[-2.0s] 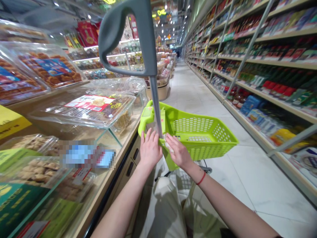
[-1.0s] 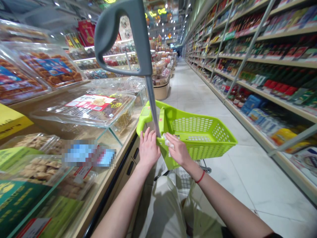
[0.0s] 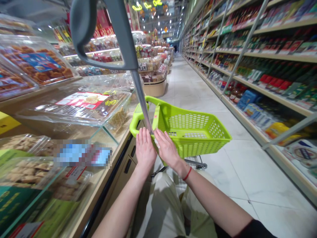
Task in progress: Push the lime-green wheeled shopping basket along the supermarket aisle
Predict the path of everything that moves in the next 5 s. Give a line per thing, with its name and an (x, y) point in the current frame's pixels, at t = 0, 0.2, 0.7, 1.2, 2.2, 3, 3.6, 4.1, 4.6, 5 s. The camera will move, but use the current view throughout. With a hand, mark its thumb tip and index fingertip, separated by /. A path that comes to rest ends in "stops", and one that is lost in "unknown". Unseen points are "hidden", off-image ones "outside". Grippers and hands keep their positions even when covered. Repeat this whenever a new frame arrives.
small white wipe: (157, 141) (165, 141) (154, 142) (171, 143) (159, 141) (164, 142) (180, 145) (173, 144) stops
left hand: (151, 142)/(148, 130) (149, 144)/(147, 129) (149, 143)/(146, 130) (149, 145)/(146, 129) (154, 151)/(151, 134) (161, 147)/(161, 133) (160, 149)/(161, 134) (163, 150)/(165, 135) stops
right hand: (159, 143)/(152, 131) (169, 145)/(162, 133) (156, 144)/(149, 132) (173, 145)/(168, 133) (163, 144)/(157, 132) (168, 145)/(161, 133) (182, 147)/(177, 135) (176, 147)/(170, 136) (178, 148)/(172, 135) (179, 148)/(172, 136)

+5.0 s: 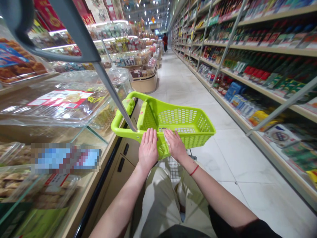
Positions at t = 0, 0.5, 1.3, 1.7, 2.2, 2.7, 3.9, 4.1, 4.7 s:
small white wipe: (166, 139) (172, 140) (181, 139) hidden hidden hidden hidden hidden hidden
left hand: (155, 145)/(156, 130) (159, 144)/(160, 129) (161, 145)/(163, 130) (160, 145)/(161, 130) (166, 147)/(167, 131) (165, 147)/(169, 132) (166, 148)/(170, 132) (166, 148)/(169, 132) (171, 149)/(173, 133)
right hand: (170, 142)/(163, 131) (175, 141)/(169, 131) (185, 143)/(179, 131) (171, 142)/(165, 132) (181, 145)/(175, 132) (184, 144)/(177, 132) (179, 145)/(172, 132) stops

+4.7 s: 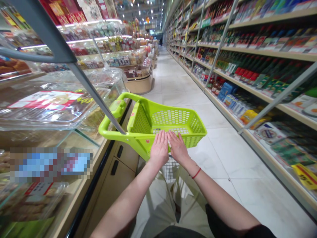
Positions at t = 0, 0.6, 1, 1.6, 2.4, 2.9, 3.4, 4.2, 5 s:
small white wipe: hidden hidden hidden hidden hidden hidden (201, 141) hidden (179, 134)
left hand: (165, 150)/(167, 134) (167, 150)/(169, 133) (170, 149)/(173, 133) stops
right hand: (174, 146)/(167, 134) (187, 145)/(181, 132) (185, 145)/(178, 133) (182, 145)/(176, 134) (187, 146)/(180, 133) (201, 145)/(196, 132) (203, 140)/(198, 137) (194, 132)/(196, 128) (179, 137)/(178, 132)

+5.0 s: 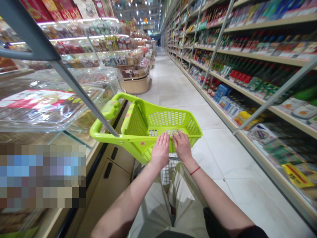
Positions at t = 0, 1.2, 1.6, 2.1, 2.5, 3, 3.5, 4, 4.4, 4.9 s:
small white wipe: (175, 136) hidden hidden hidden hidden hidden hidden hidden (164, 137) (179, 137)
left hand: (166, 154)/(169, 136) (165, 154)/(168, 136) (166, 155)/(169, 135) (166, 155)/(169, 135) (166, 155)/(168, 136) (165, 154)/(169, 136) (164, 152)/(167, 136) (159, 151)/(162, 135) (157, 149)/(156, 133) (150, 148)/(153, 133)
right hand: (174, 138)/(173, 133) (196, 141)/(189, 132) (187, 142)/(180, 133) (199, 143)/(192, 133) (192, 143)/(186, 133) (200, 142)/(194, 133) (180, 145)/(172, 135) (189, 144)/(181, 134) (169, 144)/(160, 135) (184, 144)/(175, 135)

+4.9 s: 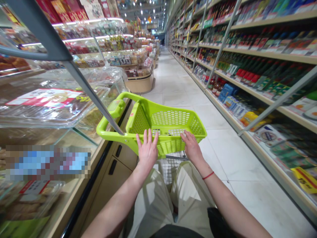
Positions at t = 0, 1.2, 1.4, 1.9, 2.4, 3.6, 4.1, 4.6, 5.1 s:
small white wipe: (183, 136) (151, 137) (151, 137) (152, 137) hidden hidden hidden hidden hidden
left hand: (154, 147)/(157, 132) (144, 147)/(139, 131) (143, 147)/(138, 131) (143, 147)/(137, 131) (138, 145)/(133, 132) (145, 148)/(141, 132) (151, 149)/(149, 134) (156, 149)/(154, 134) (159, 150)/(158, 135)
right hand: (187, 144)/(179, 134) (155, 145)/(147, 133) (148, 144)/(138, 132) (156, 145)/(148, 134) (141, 143)/(133, 133) (167, 140)/(159, 133) (156, 140)/(149, 133) (171, 141)/(164, 134) (178, 142)/(169, 134)

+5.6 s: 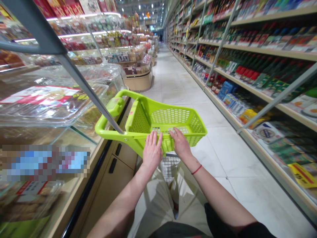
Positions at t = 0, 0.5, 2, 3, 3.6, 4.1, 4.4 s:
lime-green wheeled shopping basket: (155, 125) (155, 125) (155, 125) (155, 124) (161, 123) (169, 119) (171, 118)
left hand: (160, 149)/(161, 133) (159, 149)/(162, 133) (176, 149)/(179, 133) (168, 149)/(172, 132) (168, 147)/(173, 130) (170, 139)/(174, 124) (175, 141)/(179, 128)
right hand: (178, 140)/(169, 131) (194, 140)/(185, 131) (186, 138)/(180, 131) (209, 137)/(202, 131) (211, 137)/(205, 132) (214, 142)/(207, 136) (199, 146)/(191, 140)

